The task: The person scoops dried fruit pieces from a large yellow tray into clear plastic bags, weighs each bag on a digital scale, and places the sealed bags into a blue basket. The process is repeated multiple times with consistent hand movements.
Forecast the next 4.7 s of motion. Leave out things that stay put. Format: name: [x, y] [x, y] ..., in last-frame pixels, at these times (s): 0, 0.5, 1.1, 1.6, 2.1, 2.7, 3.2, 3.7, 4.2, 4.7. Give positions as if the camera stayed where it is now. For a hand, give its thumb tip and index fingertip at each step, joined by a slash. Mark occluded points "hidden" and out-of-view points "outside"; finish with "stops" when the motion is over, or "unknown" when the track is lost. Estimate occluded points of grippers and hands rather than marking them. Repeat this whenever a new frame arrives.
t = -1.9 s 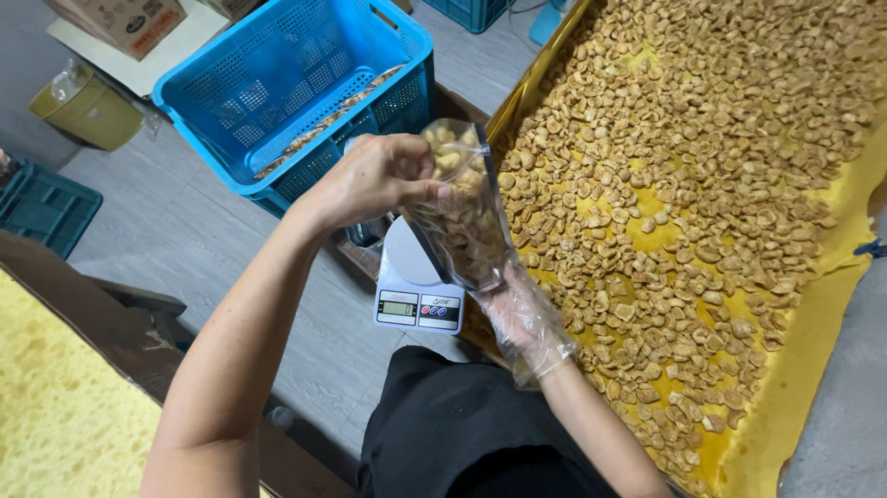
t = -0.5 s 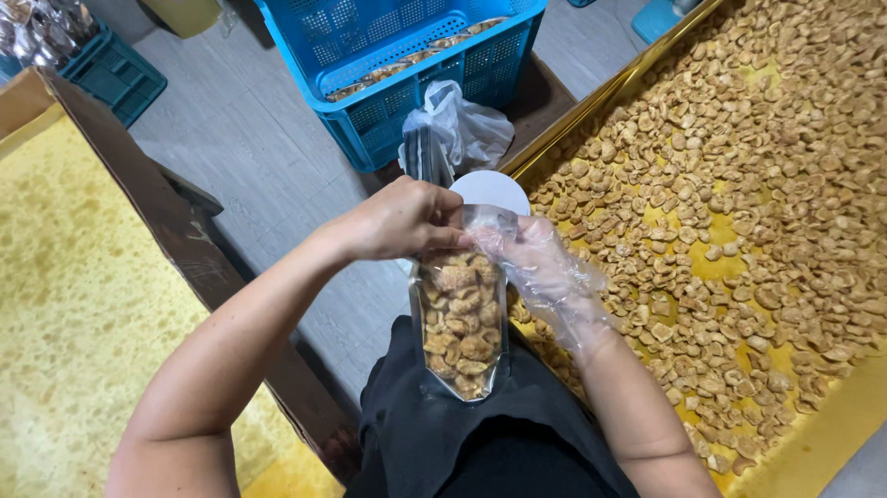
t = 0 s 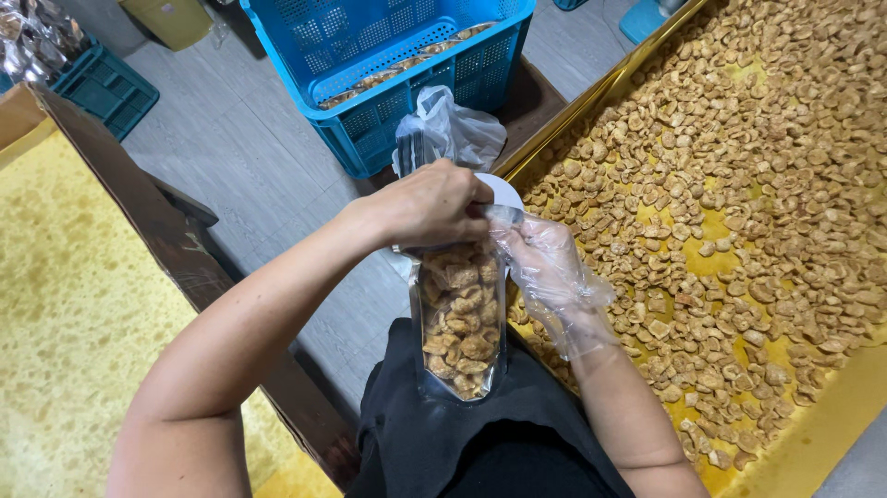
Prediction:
clear pouch of dried fruit pieces: [460, 307] [468, 308] [458, 310] [333, 42] [352, 106] [333, 96] stops
clear pouch with silver back: hidden hidden hidden hidden hidden hidden hidden [403, 193] [361, 344] outside
left hand: [485, 231]/[472, 216] [432, 247]/[428, 233] [449, 244]/[461, 252] [310, 54]/[324, 25] [351, 117]/[360, 101] [375, 136]/[375, 141] [436, 234]/[434, 232] [400, 186]/[396, 179] [342, 309]/[355, 324] outside
right hand: [494, 224]/[483, 221] [509, 233]/[496, 224] [553, 215]/[505, 231] [545, 188]/[517, 199] [496, 194]/[494, 205] [502, 203]/[495, 217] [502, 207]/[489, 217] [508, 196]/[494, 208] [319, 268]/[267, 259] [276, 494]/[243, 496]

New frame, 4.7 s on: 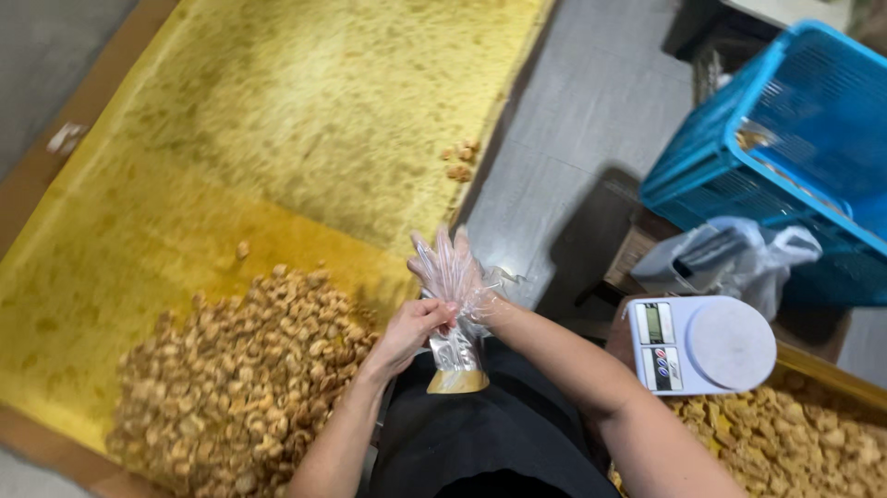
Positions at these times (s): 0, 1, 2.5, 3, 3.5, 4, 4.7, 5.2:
clear pouch with silver back: [456, 354] [258, 316] [295, 319] [296, 322] [292, 313] [272, 312] [297, 446] [309, 441]
left hand: [453, 309]/[456, 326] [317, 326]/[313, 323] [247, 393]/[237, 384] [257, 358]/[260, 352] [245, 376]/[256, 367] [315, 342]/[305, 335] [326, 489]/[294, 460] [321, 487]/[286, 459]
right hand: [429, 283]/[416, 258] [320, 312]/[327, 320] [329, 267]/[322, 264] [328, 294]/[327, 294] [320, 267]/[332, 271] [282, 313]/[270, 302] [190, 368]/[168, 327] [322, 379]/[280, 384]

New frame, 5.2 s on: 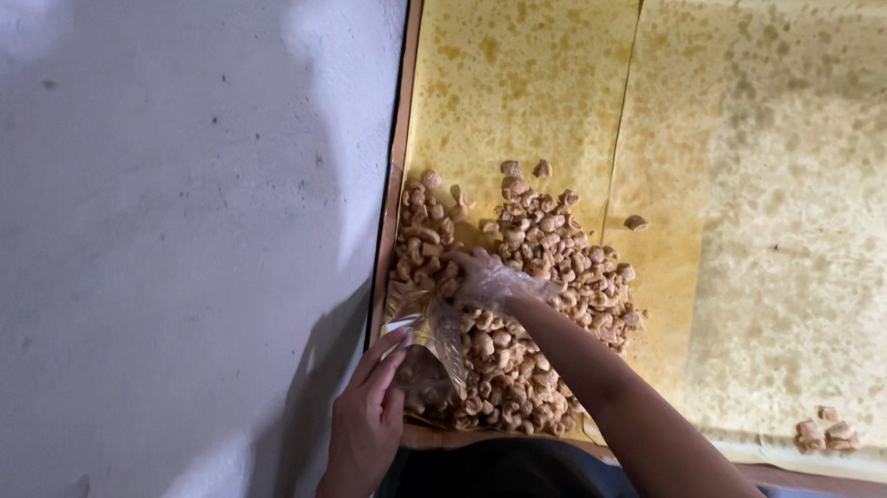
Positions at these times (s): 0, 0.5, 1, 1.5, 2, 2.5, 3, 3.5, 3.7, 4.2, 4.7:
clear pouch with silver back: [425, 353] [449, 319] [480, 277] [429, 319] [415, 325] [421, 310] [502, 276] [479, 306] [441, 318] [403, 336] [389, 353]
left hand: [388, 383]/[404, 334] [446, 325]/[438, 278] [492, 307]/[462, 246] [419, 345]/[410, 293] [402, 348]/[393, 296] [412, 340]/[400, 283] [500, 304]/[482, 244] [466, 318]/[473, 264] [437, 327]/[441, 283] [382, 365]/[385, 312] [371, 383]/[370, 324]
right hand: [458, 298]/[441, 253] [519, 242]/[489, 227] [510, 243]/[514, 233] [540, 216]/[587, 213] [472, 258]/[486, 244] [474, 262]/[476, 258] [533, 261]/[531, 226] [621, 234]/[622, 221] [541, 236]/[536, 238] [443, 312]/[455, 258] [443, 305]/[447, 280]

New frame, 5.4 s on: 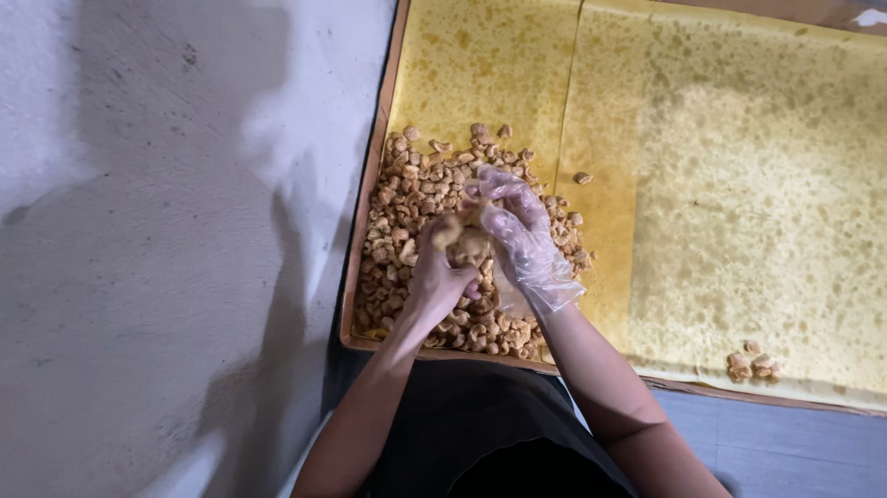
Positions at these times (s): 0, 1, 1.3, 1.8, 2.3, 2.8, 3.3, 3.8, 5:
clear pouch with silver back: [468, 249] [428, 271] [414, 274] [426, 269] [473, 246] [491, 248] [482, 260] [450, 294] [489, 253]
left hand: [474, 263]/[461, 219] [420, 287]/[417, 242] [407, 289]/[405, 244] [415, 287]/[415, 238] [468, 269]/[466, 215] [491, 265]/[484, 224] [469, 269]/[471, 231] [437, 308]/[445, 260] [477, 271]/[485, 232]
right hand: [485, 213]/[486, 192] [468, 295]/[485, 256] [465, 293]/[475, 274] [463, 299]/[462, 289] [540, 239]/[525, 207] [539, 219]/[538, 205] [545, 224]/[535, 227] [568, 269]/[575, 265] [565, 214]/[559, 215]

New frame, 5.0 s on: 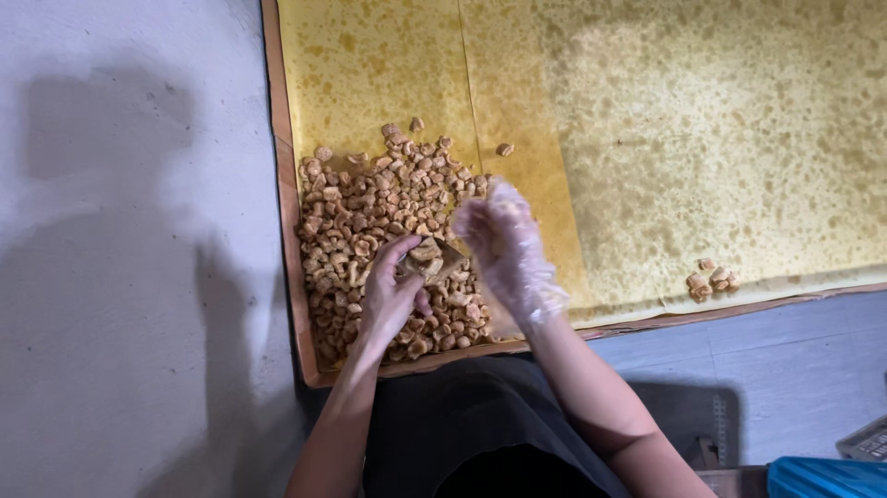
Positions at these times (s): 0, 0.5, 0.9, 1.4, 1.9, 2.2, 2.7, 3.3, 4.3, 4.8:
clear pouch with silver back: [431, 260] [395, 272] [419, 295] [604, 380] outside outside outside outside outside outside
left hand: [424, 281]/[421, 240] [380, 299]/[374, 255] [404, 304]/[415, 262] [604, 386]/[642, 377] outside outside outside outside [600, 317]/[602, 304] outside
right hand: [488, 207]/[484, 207] [475, 289]/[480, 282] [501, 306]/[511, 293] [655, 433]/[657, 424] outside outside outside outside outside outside

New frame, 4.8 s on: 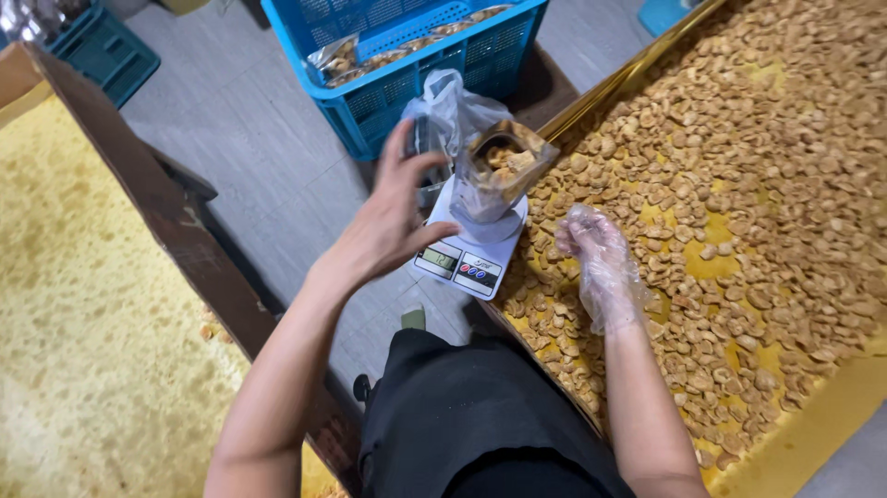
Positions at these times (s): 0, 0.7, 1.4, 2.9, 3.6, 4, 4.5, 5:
clear pouch with silver back: [499, 170] [509, 310] [509, 313] [491, 305] [499, 312] [495, 308] [476, 291] outside
left hand: [440, 239]/[428, 176] [534, 233]/[530, 224] [536, 262]/[541, 236] [537, 228]/[532, 218] [487, 259]/[475, 242] [462, 237]/[444, 233] [464, 221]/[478, 215] outside
right hand: [573, 224]/[573, 211] [573, 254]/[542, 212] [562, 259]/[546, 224] [535, 228]/[525, 217] [547, 238]/[537, 225] [550, 235]/[540, 225] [530, 210]/[515, 204] [522, 124]/[503, 115]

